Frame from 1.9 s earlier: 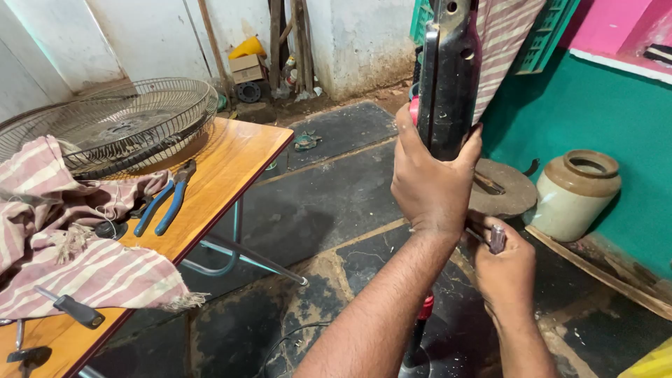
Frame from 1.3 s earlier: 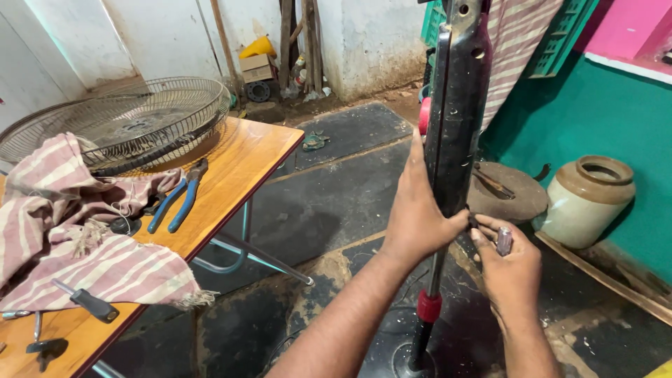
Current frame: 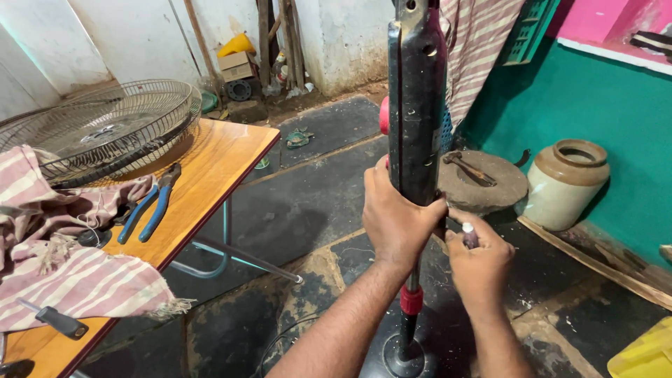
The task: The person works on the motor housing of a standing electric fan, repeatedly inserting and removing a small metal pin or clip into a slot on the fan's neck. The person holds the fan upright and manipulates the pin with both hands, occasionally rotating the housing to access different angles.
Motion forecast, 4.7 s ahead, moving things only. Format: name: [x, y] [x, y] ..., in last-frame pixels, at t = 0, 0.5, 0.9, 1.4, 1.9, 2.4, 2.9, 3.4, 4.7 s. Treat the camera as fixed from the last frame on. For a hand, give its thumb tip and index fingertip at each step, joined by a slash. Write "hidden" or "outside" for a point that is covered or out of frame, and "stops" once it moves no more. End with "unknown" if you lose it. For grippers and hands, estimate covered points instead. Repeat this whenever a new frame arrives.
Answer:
black standing fan with red controls: [416, 120] [418, 120] [419, 121] [422, 117] [422, 115] [426, 116] [447, 146] [446, 156] [434, 111]
clear-handled tester screwdriver: [469, 235] [475, 233] [476, 232] [486, 229] [483, 225] [503, 217] [95, 329] outside hidden
black knob with threaded metal pin: [442, 226] [447, 218] [447, 218] [445, 213] [444, 212] [437, 228] hidden hidden [453, 216]
left hand: [442, 197]/[393, 154] [442, 196]/[392, 153] [433, 219]/[390, 155] [446, 237]/[434, 184] [446, 230]/[444, 211] [450, 231]/[446, 213] [467, 228]/[464, 216] [464, 232]/[460, 219] [445, 202]/[431, 177]
right hand: [451, 236]/[454, 214] [449, 228]/[451, 207] [447, 228]/[451, 210] [451, 228]/[453, 210] [455, 220]/[454, 211] [475, 217]/[481, 198] [133, 342]/[126, 318] [174, 293]/[181, 262] [459, 221]/[459, 203]

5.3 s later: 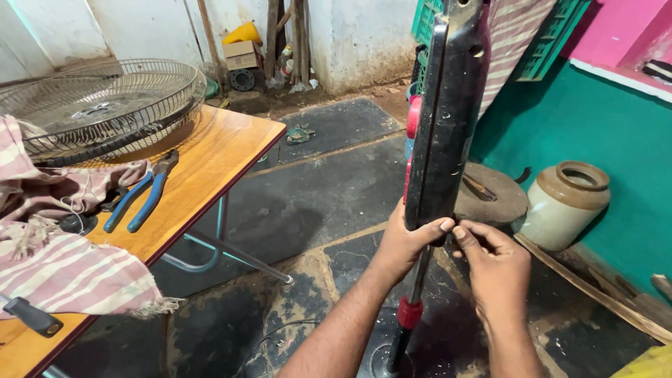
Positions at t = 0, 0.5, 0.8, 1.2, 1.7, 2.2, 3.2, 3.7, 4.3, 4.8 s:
black standing fan with red controls: [443, 126] [442, 127] [441, 127] [440, 129] [447, 131] [486, 138] [497, 145] stops
black knob with threaded metal pin: [453, 233] [452, 238] [452, 237] [453, 235] [457, 243] [483, 240] [490, 245] [490, 252] [486, 244] [490, 238]
left hand: [449, 221]/[436, 198] [450, 221]/[435, 198] [449, 221]/[434, 198] [450, 222]/[434, 199] [457, 227]/[439, 193] [478, 248]/[455, 194] [486, 259]/[463, 204] stops
right hand: [457, 231]/[460, 224] [459, 234]/[456, 234] [459, 229]/[461, 223] [456, 236]/[459, 224] [462, 231]/[457, 232] [485, 237]/[476, 247] [493, 243]/[488, 241] [490, 252]/[481, 248] [490, 247]/[484, 257] [493, 243]/[488, 255]

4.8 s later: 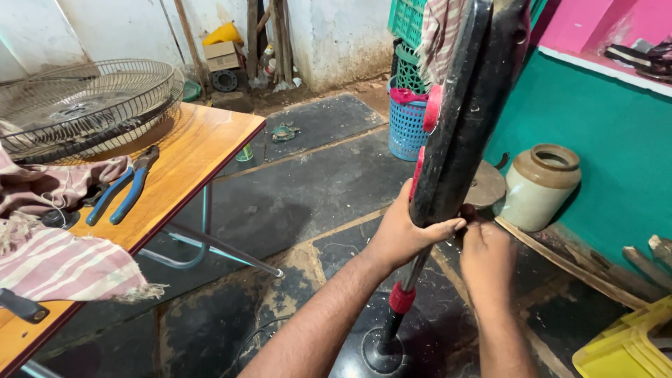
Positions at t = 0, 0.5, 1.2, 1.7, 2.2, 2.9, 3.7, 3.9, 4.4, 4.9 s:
black standing fan with red controls: [462, 120] [455, 121] [452, 121] [446, 119] stops
black knob with threaded metal pin: [467, 214] [462, 218] [461, 217] [457, 220] stops
right hand: [470, 218]/[466, 231] [463, 217]/[462, 227] [473, 201]/[465, 216] [456, 225]/[451, 215] [458, 214]/[449, 222] [458, 223]/[452, 221] [460, 225]/[456, 218] [459, 225]/[454, 217] [457, 219]/[450, 216] [459, 218]/[454, 215]

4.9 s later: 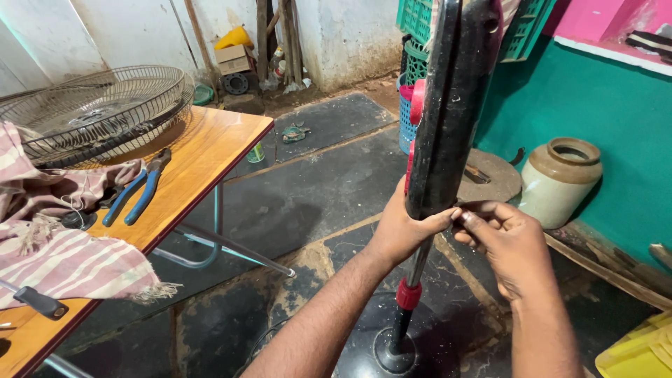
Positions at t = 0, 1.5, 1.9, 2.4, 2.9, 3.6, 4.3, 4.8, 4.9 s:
black standing fan with red controls: [446, 112] [443, 111] [444, 111] [440, 110] [432, 111] stops
left hand: [459, 215]/[432, 172] [457, 213]/[431, 171] [457, 214]/[433, 170] [454, 213]/[427, 169] [447, 209]/[424, 171] stops
right hand: [467, 215]/[462, 211] [460, 220]/[457, 212] [459, 216]/[456, 214] [459, 213]/[453, 211] [448, 211]/[446, 210] [457, 215]/[458, 195] [452, 224]/[453, 204] stops

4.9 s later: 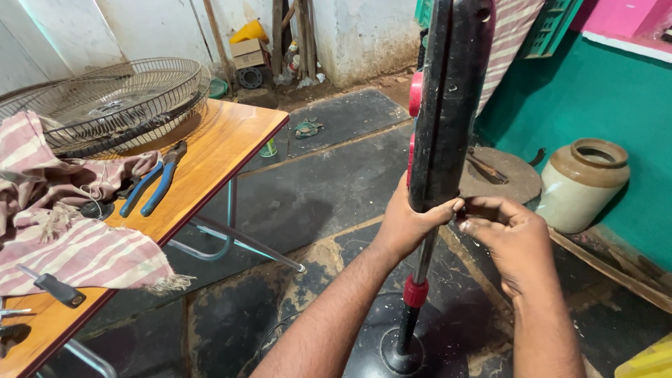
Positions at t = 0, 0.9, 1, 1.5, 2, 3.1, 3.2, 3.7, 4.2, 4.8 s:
black standing fan with red controls: [445, 105] [442, 105] [442, 107] [435, 109] [435, 114] [428, 101] [429, 102] [426, 101] [420, 105] [416, 108]
black knob with threaded metal pin: [464, 214] [463, 211] [461, 216] [462, 215] [493, 202] outside outside outside outside outside
left hand: [460, 205]/[437, 170] [459, 205]/[434, 169] [459, 204]/[433, 168] [452, 204]/[429, 169] [450, 206]/[422, 175] [444, 197]/[394, 172] [444, 198]/[394, 172] [441, 196]/[384, 172] [435, 198]/[381, 176] [431, 201]/[379, 178]
right hand: [465, 224]/[469, 204] [468, 217]/[467, 207] [465, 217]/[466, 204] [458, 224]/[457, 205] [496, 206]/[499, 195] outside outside outside [397, 0]/outside outside

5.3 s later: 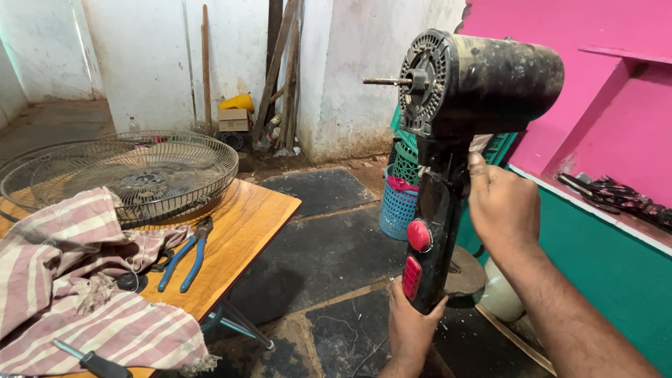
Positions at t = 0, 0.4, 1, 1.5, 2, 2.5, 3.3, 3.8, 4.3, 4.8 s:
black knob with threaded metal pin: [466, 176] [460, 172] [457, 173] [461, 175] [458, 175] [449, 173] [456, 175] hidden hidden hidden
left hand: [447, 299]/[404, 274] [445, 299]/[404, 276] [445, 300]/[404, 276] [444, 300]/[403, 275] [444, 300]/[402, 274] [444, 300]/[403, 276] [444, 300]/[406, 275] [444, 335]/[390, 288] [187, 368]/[165, 353] outside
right hand: [474, 161]/[482, 198] [454, 169]/[473, 178] [454, 176]/[476, 202] [452, 169]/[471, 175] [443, 181]/[475, 184] [444, 176]/[470, 184] [492, 147]/[477, 189] [441, 184]/[469, 196] [422, 237]/[430, 252] [403, 310]/[414, 312]

